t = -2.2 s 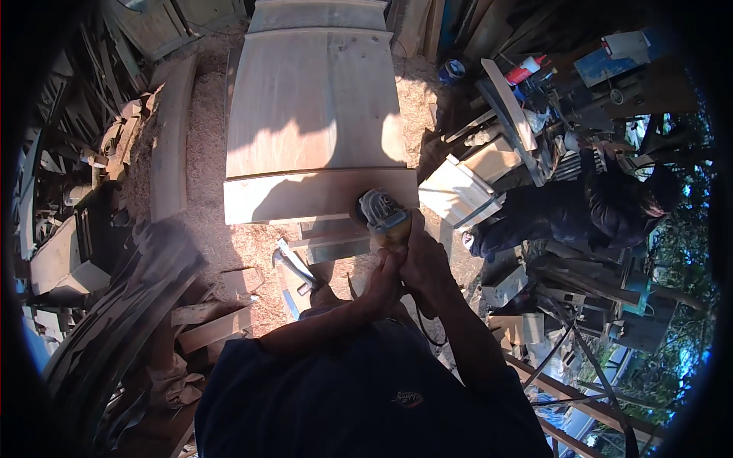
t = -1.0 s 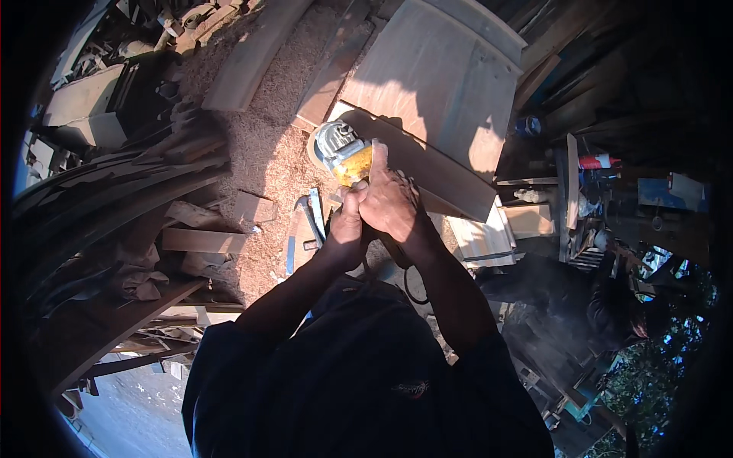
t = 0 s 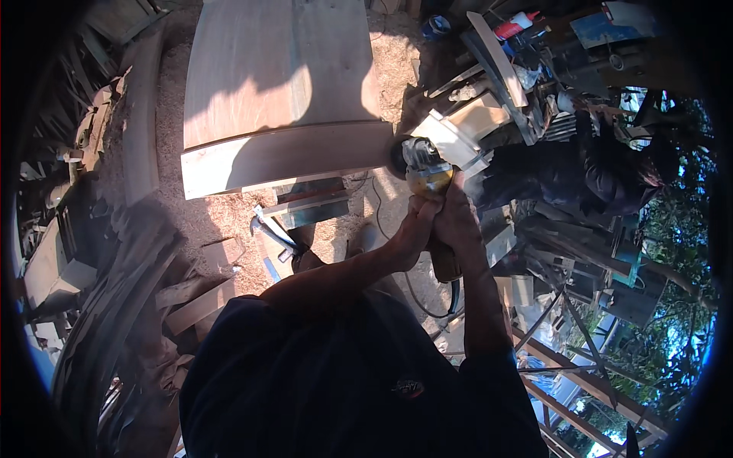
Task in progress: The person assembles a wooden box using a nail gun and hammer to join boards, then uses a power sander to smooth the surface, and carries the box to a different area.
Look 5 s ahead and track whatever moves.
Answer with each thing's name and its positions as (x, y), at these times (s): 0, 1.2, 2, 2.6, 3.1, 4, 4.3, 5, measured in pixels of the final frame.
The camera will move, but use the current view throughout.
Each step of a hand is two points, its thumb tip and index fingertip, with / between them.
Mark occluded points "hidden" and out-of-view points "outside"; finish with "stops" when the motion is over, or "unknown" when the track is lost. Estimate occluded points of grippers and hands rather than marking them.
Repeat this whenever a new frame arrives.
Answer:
yellow angle grinder with sanding disc: (428, 183) (279, 165) (430, 164) (236, 166) (262, 157) (422, 164) (464, 184) (412, 177)
left hand: (439, 198)/(445, 200) (292, 182)/(321, 172) (434, 174)/(444, 186) (242, 185)/(263, 171) (271, 173)/(303, 166) (431, 174)/(439, 185) (470, 206)/(455, 200) (326, 125)/(303, 103)
right hand: (422, 193)/(443, 179) (281, 193)/(297, 134) (416, 178)/(451, 159) (240, 192)/(256, 139) (265, 182)/(280, 130) (411, 173)/(440, 153) (459, 186)/(477, 174) (417, 187)/(409, 162)

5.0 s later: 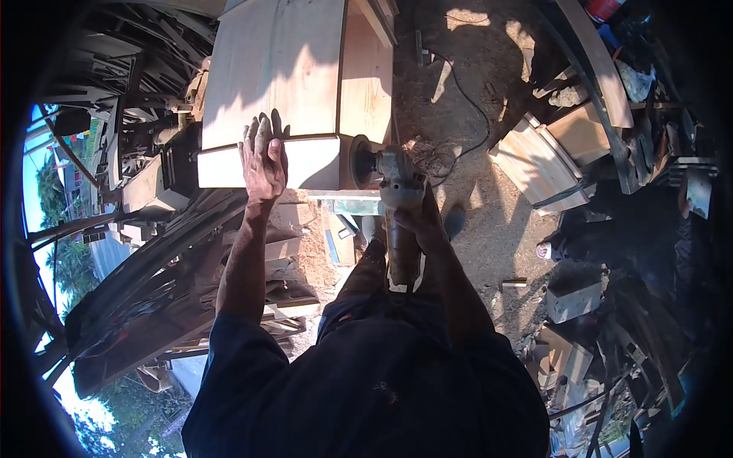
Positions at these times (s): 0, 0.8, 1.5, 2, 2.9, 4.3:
yellow angle grinder with sanding disc: (400, 200) (394, 196) (390, 207) (391, 216) (474, 195) (436, 117)
left hand: (277, 142)/(267, 118) (278, 143)/(268, 119) (278, 144)/(268, 120) (277, 146)/(267, 121) (332, 145)/(333, 127) (460, 128)/(467, 129)
right hand: (396, 215)/(407, 179) (389, 203)/(401, 174) (381, 218)/(393, 186) (385, 227)/(397, 196) (475, 206)/(476, 190) (439, 124)/(427, 107)

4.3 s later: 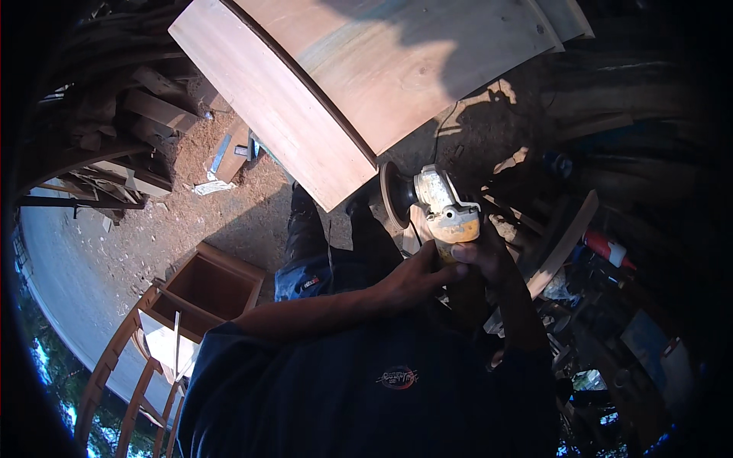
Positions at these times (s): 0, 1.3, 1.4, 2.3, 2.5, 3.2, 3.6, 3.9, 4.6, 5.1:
yellow angle grinder with sanding disc: (451, 229) (453, 234) (453, 230) (430, 228) (432, 234) (447, 231) (452, 222) (455, 224) (434, 225) (440, 230)
left hand: (463, 269)/(454, 247) (473, 277)/(461, 246) (470, 273)/(458, 247) (447, 272)/(438, 250) (450, 275)/(439, 253) (465, 276)/(454, 241) (472, 271)/(457, 238) (476, 275)/(463, 241) (394, 266)/(380, 262) (329, 186)/(354, 165)
right hand: (455, 252)/(451, 206) (459, 260)/(462, 205) (458, 256)/(461, 202) (440, 258)/(448, 194) (444, 262)/(442, 205) (453, 258)/(456, 195) (460, 247)/(456, 183) (462, 256)/(459, 184) (437, 231)/(436, 211) (437, 243)/(437, 220)

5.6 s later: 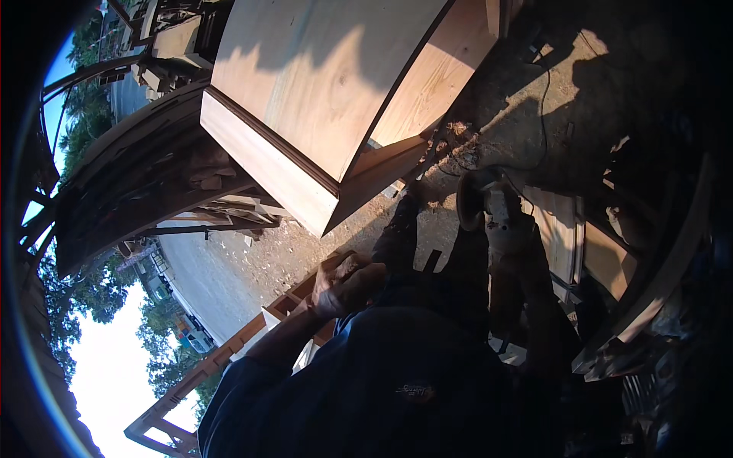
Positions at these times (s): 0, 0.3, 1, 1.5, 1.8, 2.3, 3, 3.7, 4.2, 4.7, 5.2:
yellow angle grinder with sanding disc: (506, 235) (453, 244) (432, 246) (516, 214) (585, 220) (598, 214) (388, 291) (221, 169) (211, 150) (221, 153) (219, 135)
left hand: (376, 278)/(382, 267) (448, 316)/(452, 271) (451, 294)/(444, 253) (484, 325)/(484, 246) (520, 329)/(550, 279) (517, 323)/(541, 288) (348, 256)/(371, 271) (214, 201)/(249, 181) (207, 168)/(238, 156) (212, 177)/(247, 175) (215, 154)/(249, 157)
right hand: (499, 257)/(510, 223) (456, 279)/(457, 221) (435, 279)/(440, 216) (521, 238)/(518, 208) (622, 213)/(572, 210) (642, 199)/(588, 176) (315, 243)/(380, 186) (208, 190)/(223, 146) (206, 172)/(202, 132) (217, 173)/(218, 138) (217, 161)/(220, 126)

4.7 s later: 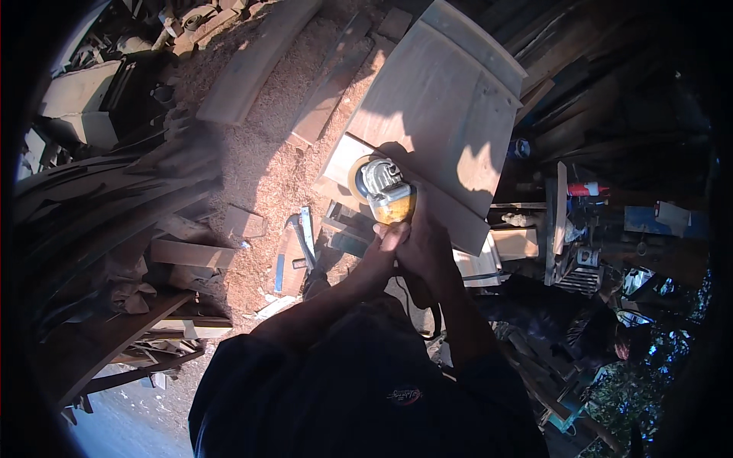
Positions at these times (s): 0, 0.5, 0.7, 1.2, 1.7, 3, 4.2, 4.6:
yellow angle grinder with sanding disc: (391, 204) (393, 185) (432, 213) (493, 270) (486, 300) (548, 219) (466, 12) (485, 25)
left hand: (402, 225)/(411, 227) (396, 203)/(411, 210) (436, 233)/(443, 239) (492, 281)/(484, 289) (466, 244)/(480, 213) (458, 120)/(444, 101) (437, 85)/(417, 70) unknown
right hand: (388, 226)/(423, 185) (398, 210)/(425, 175) (429, 232)/(458, 209) (480, 277)/(498, 277) (487, 299)/(490, 295) (547, 220)/(553, 206) (461, 8)/outside (478, 20)/(479, 4)

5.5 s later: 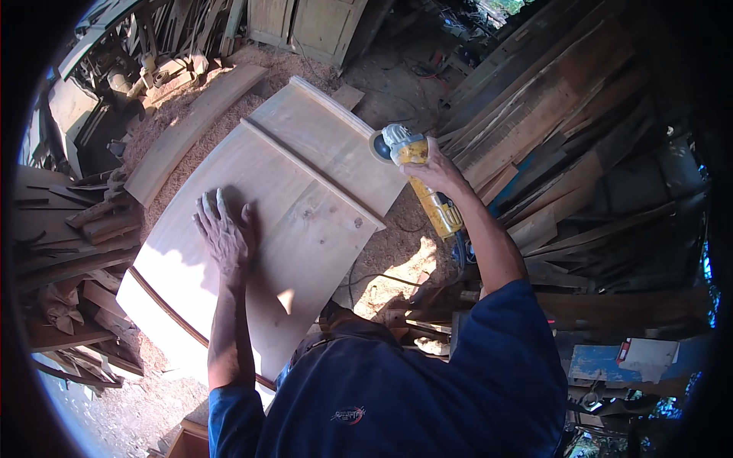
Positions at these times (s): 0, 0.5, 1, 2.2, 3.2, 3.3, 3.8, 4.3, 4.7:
yellow angle grinder with sanding disc: (420, 172) (458, 208) (459, 218) (334, 86) (412, 161) (421, 170) (466, 232) (458, 281) (453, 290)
left hand: (248, 206)/(218, 190) (247, 205)/(217, 190) (246, 206)/(216, 192) (334, 201)/(321, 173) (327, 199)/(320, 170) (327, 199)/(320, 171) (327, 198)/(319, 170) (441, 341)/(462, 321) (422, 338)/(446, 314)
right hand: (403, 170)/(427, 142) (446, 202)/(467, 181) (453, 220)/(469, 194) (314, 80)/(337, 56) (396, 157)/(420, 125) (405, 167)/(430, 134) (456, 226)/(479, 205) (476, 271)/(456, 267) (469, 279)/(442, 271)

